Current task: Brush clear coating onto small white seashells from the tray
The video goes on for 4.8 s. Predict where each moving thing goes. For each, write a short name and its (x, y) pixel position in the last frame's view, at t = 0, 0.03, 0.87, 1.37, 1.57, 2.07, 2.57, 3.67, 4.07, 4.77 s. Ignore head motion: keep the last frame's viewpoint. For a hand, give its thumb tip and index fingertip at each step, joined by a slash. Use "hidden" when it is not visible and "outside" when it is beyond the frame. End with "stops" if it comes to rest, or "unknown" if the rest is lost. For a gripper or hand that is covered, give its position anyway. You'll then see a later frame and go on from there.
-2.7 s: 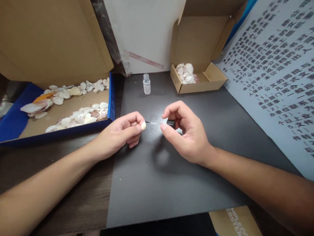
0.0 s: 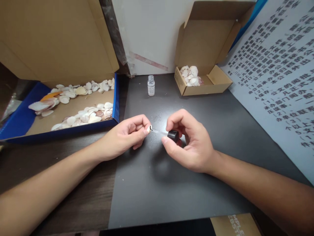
small cream-white seashell: (149, 128) (149, 128) (146, 128) (146, 128) (144, 128) (144, 127) (144, 127) (143, 122) (142, 122) (142, 120)
black-capped applicator brush: (166, 134) (166, 133) (173, 142) (170, 137) (169, 135) (167, 131) (167, 128) (161, 119) stops
left hand: (154, 129)/(146, 133) (154, 129)/(146, 133) (154, 127)/(146, 132) (153, 126)/(144, 133) (153, 126)/(144, 133) (150, 124)/(143, 130) (146, 127)/(142, 131) (144, 124)/(141, 126) stops
right hand: (162, 139)/(171, 132) (162, 138)/(172, 132) (165, 151)/(176, 149) unknown

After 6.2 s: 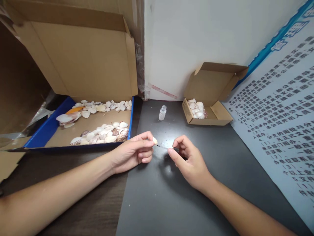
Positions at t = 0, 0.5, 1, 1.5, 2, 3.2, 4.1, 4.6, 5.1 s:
small cream-white seashell: (155, 141) (155, 141) (155, 140) (155, 140) (155, 140) (155, 142) (155, 149) hidden hidden
black-capped applicator brush: (172, 149) (173, 150) (173, 151) (173, 152) (174, 152) (172, 151) (179, 144) (174, 145) (171, 144)
left hand: (156, 143)/(151, 144) (156, 143)/(151, 143) (156, 143)/(150, 144) (157, 142)/(151, 143) (156, 143)/(151, 144) (155, 143)/(153, 146) (155, 149)/(149, 152) (115, 122)/(113, 125) (108, 109)/(107, 112)
right hand: (169, 150)/(174, 151) (170, 152)/(176, 152) (172, 152)/(178, 153) (171, 152)/(177, 154) (170, 153)/(176, 154) (169, 154)/(174, 154) (179, 145)/(183, 146) (174, 145)/(176, 148) (171, 145)/(176, 145)

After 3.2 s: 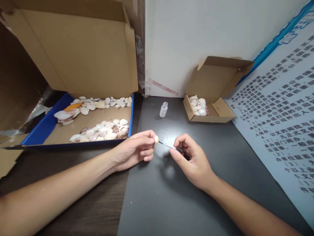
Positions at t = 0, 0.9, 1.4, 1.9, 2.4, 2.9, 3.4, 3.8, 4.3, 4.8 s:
small cream-white seashell: (156, 139) (157, 147) hidden hidden hidden hidden hidden hidden hidden hidden
black-capped applicator brush: (174, 149) (181, 141) (176, 143) (173, 141) (173, 140) (172, 141) (173, 141) (174, 138) (190, 117) (176, 98)
round white seashell: hidden hidden hidden hidden hidden hidden (98, 105) (124, 113) (164, 138) (154, 137)
left hand: (157, 141)/(155, 143) (157, 147)/(151, 150) (115, 119)/(113, 122) (107, 106)/(107, 109) (103, 106)/(107, 105) (105, 109)/(105, 108) (103, 108)/(102, 105) (129, 116)/(124, 110) (169, 142)/(164, 141) (154, 136)/(159, 139)
right hand: (171, 151)/(176, 152) (181, 143)/(185, 144) (176, 143)/(178, 146) (173, 142)/(178, 143) (174, 140)/(175, 141) (174, 141)/(175, 142) (174, 141)/(174, 142) (175, 139)/(175, 138) (192, 115)/(189, 115) (175, 96)/(174, 96)

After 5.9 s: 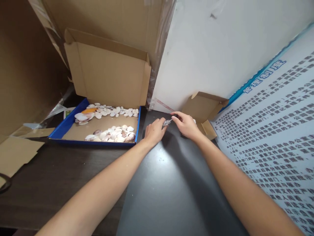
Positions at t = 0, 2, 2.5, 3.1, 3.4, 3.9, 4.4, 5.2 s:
black-capped applicator brush: (173, 119) (176, 119) (174, 121) (182, 124) (184, 130) (182, 136) (174, 143) (173, 146)
left hand: (166, 126)/(165, 124) (167, 127)/(166, 126) (167, 127)/(166, 125) (167, 126)/(164, 126) (166, 127)/(163, 125) (159, 139)/(161, 138) (164, 149)/(160, 146) (166, 149)/(159, 148)
right hand: (173, 117)/(169, 116) (176, 118)/(174, 117) (175, 119)/(172, 117) (181, 121)/(178, 121) (185, 127)/(181, 127) (184, 135)/(181, 133) (178, 143)/(177, 142) (176, 148)/(175, 145)

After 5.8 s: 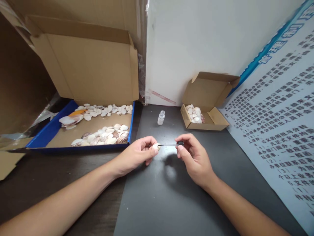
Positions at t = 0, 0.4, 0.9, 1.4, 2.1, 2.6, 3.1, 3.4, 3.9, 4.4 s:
black-capped applicator brush: (173, 144) (174, 145) (172, 148) (175, 147) (175, 148) (172, 150) (175, 148) (173, 148) (174, 146) (170, 150)
right hand: (177, 147)/(175, 144) (178, 145)/(176, 143) (176, 148)/(175, 146) (177, 148)/(176, 147) (177, 149)/(176, 148) (173, 155)/(172, 152) (177, 151)/(176, 149) (176, 151)/(175, 150) (177, 150)/(175, 148) (174, 153)/(174, 149)

